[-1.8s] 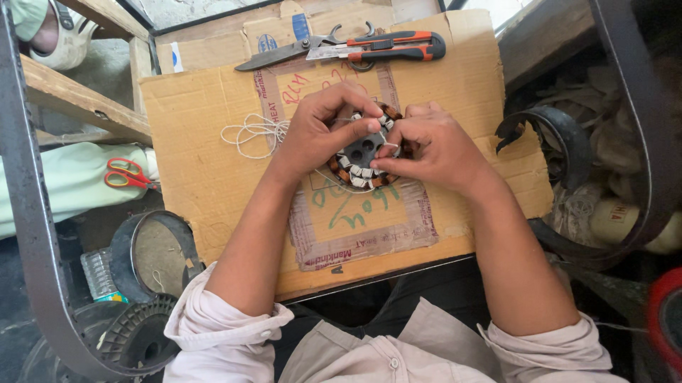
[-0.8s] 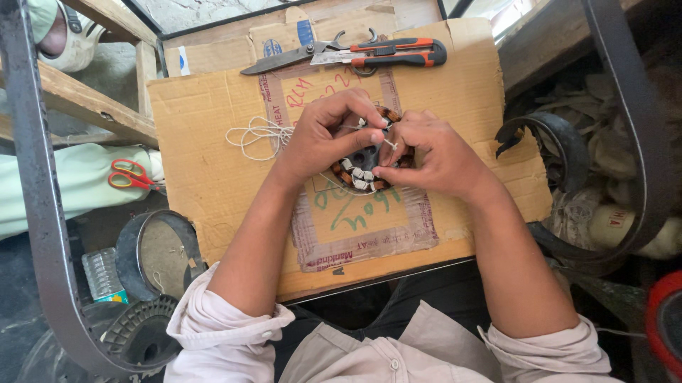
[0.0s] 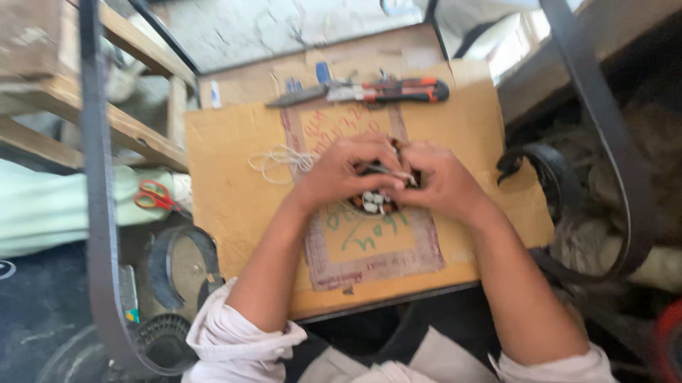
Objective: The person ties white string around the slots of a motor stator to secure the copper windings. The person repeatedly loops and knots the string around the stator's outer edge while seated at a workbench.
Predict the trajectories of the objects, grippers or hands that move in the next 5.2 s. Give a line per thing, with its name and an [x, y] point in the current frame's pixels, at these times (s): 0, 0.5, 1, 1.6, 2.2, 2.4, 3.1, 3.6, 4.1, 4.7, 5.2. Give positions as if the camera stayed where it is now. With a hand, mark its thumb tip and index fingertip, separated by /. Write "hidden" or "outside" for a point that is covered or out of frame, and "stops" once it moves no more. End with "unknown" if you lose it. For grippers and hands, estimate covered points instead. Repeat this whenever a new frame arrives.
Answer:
left hand: [396, 186]/[397, 174] [397, 196]/[399, 186] [394, 195]/[403, 185] [385, 185]/[387, 175] [387, 180]/[393, 170] [383, 181]/[387, 169] [378, 189]/[385, 182] [382, 195]/[391, 188] [381, 204]/[384, 196] [385, 202]/[383, 188] [385, 193]/[378, 184]
right hand: [391, 194]/[404, 178] [392, 195]/[404, 180] [387, 196]/[399, 181] [387, 196]/[395, 183] [390, 181]/[404, 169] [408, 148]/[409, 160] [401, 144]/[405, 156] [398, 153]/[407, 160] [392, 208]/[408, 202] [381, 242]/[393, 244] [403, 286]/[414, 284]

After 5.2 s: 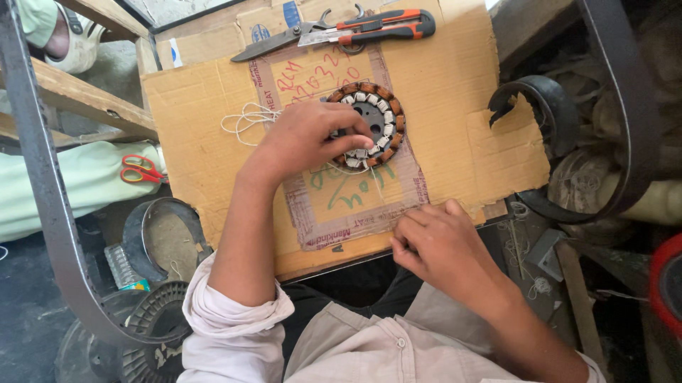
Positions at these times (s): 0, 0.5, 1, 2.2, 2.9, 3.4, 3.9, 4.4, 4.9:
white string: [258, 118] [368, 187] [367, 177] [301, 168] [298, 179] [322, 257] [363, 227] [378, 258] [360, 240]
left hand: [370, 145]/[362, 136] [363, 137]/[359, 128] [358, 110]/[352, 88] [347, 221]/[360, 188] [372, 300]/[363, 214] [379, 318]/[378, 234] [392, 311]/[378, 227] [377, 299]/[367, 225] [332, 310]/[339, 221]
right hand: [394, 245]/[406, 242] [400, 328]/[422, 309] [364, 199]/[376, 200] [363, 225]/[375, 225] [373, 253]/[376, 249] [359, 232]/[380, 226] [397, 269]/[400, 259] [397, 324]/[398, 314] [373, 222]/[377, 211]

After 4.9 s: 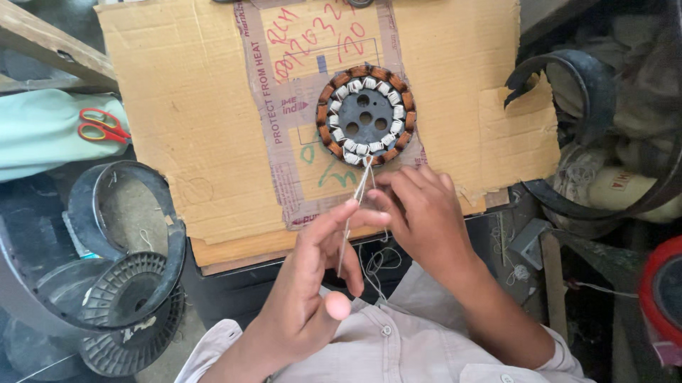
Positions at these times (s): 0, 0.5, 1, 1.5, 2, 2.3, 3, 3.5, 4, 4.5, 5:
white string: [364, 218] [363, 214] [369, 238] [364, 242] [361, 246] [355, 251] [363, 258] [371, 254] [361, 241] [375, 243] [379, 236]
left hand: [343, 300]/[346, 198] [366, 291]/[362, 192] [379, 254]/[358, 176] [361, 237]/[356, 160] [353, 225]/[343, 159] [359, 190]/[348, 156] [363, 173]/[360, 166] [358, 168]/[357, 158] [371, 292]/[382, 291] [328, 259]/[328, 246] [354, 274]/[340, 260]
right hand: [375, 198]/[380, 186] [372, 286]/[379, 276] [369, 209]/[370, 190] [368, 214]/[378, 198] [368, 309]/[379, 303] [368, 366]/[378, 356] [378, 378]/[394, 365] [394, 366]/[411, 352] [425, 304]/[421, 297] [559, 191]/[540, 232] [492, 282]/[466, 296]

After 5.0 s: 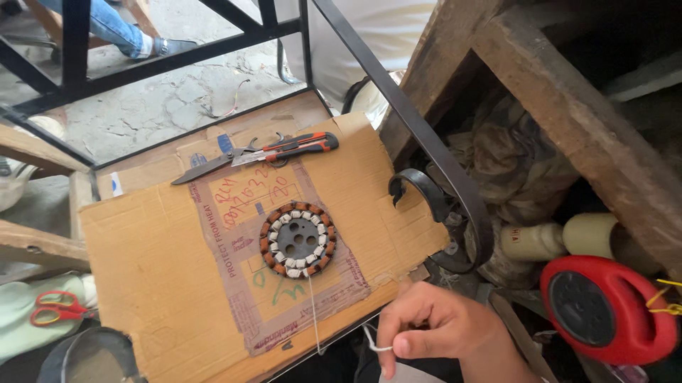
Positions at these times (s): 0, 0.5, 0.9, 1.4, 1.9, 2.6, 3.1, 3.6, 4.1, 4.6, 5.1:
white string: [346, 338] [329, 337] [351, 360] [328, 359] [321, 330] [323, 329] [323, 313] stops
left hand: outside/[329, 379] [347, 359]/[339, 363] outside [330, 368]/[321, 328] [293, 247]/[308, 271] [307, 279]/[314, 281] [311, 287]/[311, 285] [312, 286]/[311, 284] [312, 287]/[311, 284] [314, 288]/[313, 285] [333, 286]/[318, 287]
right hand: [398, 346]/[395, 367] [368, 344]/[380, 364] [439, 311]/[446, 328] [358, 362]/[364, 357] [338, 259]/[330, 253] [343, 238]/[337, 230] [341, 240]/[334, 237] [342, 239]/[334, 236] [346, 243]/[333, 242] [333, 245]/[328, 240] [335, 242]/[330, 239]

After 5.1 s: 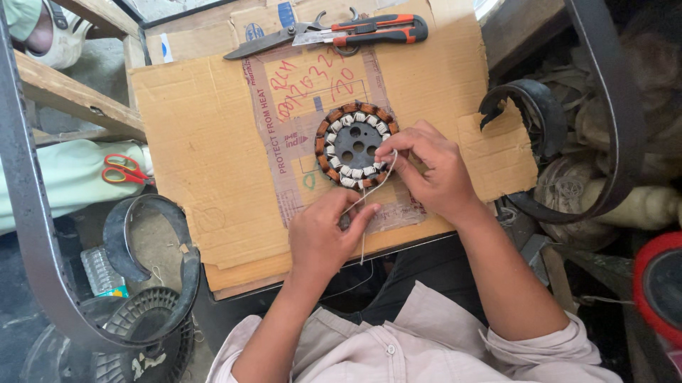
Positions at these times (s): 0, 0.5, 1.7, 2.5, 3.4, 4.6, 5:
white string: [362, 236] [361, 236] [361, 238] [361, 237] [377, 237] [383, 246] [379, 241]
left hand: [376, 206]/[358, 204] [364, 203]/[354, 209] [365, 206]/[355, 208] [358, 204]/[347, 209] [383, 263]/[383, 241] [376, 266]/[381, 237] [384, 273]/[385, 245]
right hand: [387, 156]/[384, 152] [378, 162]/[378, 151] [373, 170]/[364, 154] [379, 210]/[388, 198] [415, 321]/[423, 312] [414, 335]/[420, 324] [377, 233]/[370, 217]

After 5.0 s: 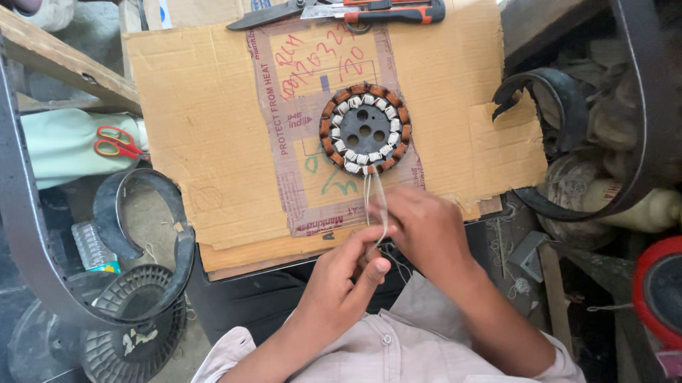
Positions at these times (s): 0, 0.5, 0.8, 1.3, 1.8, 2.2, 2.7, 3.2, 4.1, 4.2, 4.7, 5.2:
white string: [383, 229] [389, 232] [383, 242] [379, 233] [387, 238] [375, 235] [368, 252] [367, 254] [387, 263] [389, 263] [390, 299] [395, 250]
left hand: [387, 261]/[389, 233] [373, 251]/[385, 231] [363, 247]/[369, 218] [373, 254]/[380, 222] [370, 237]/[368, 201] [366, 230]/[363, 192] [370, 195]/[368, 170] [375, 176]/[372, 169] [371, 171]/[363, 162] [371, 172]/[363, 162] [374, 313]/[381, 298] [337, 319]/[345, 284]
right hand: [380, 220]/[375, 204] [376, 210]/[388, 191] [402, 307]/[409, 299] [370, 207]/[382, 207] [396, 229]/[406, 212] [378, 253]/[391, 256] [378, 361]/[391, 352] [374, 367]/[382, 358] outside/[466, 371] outside/[470, 372] [517, 299]/[516, 322] [494, 215]/[476, 244]

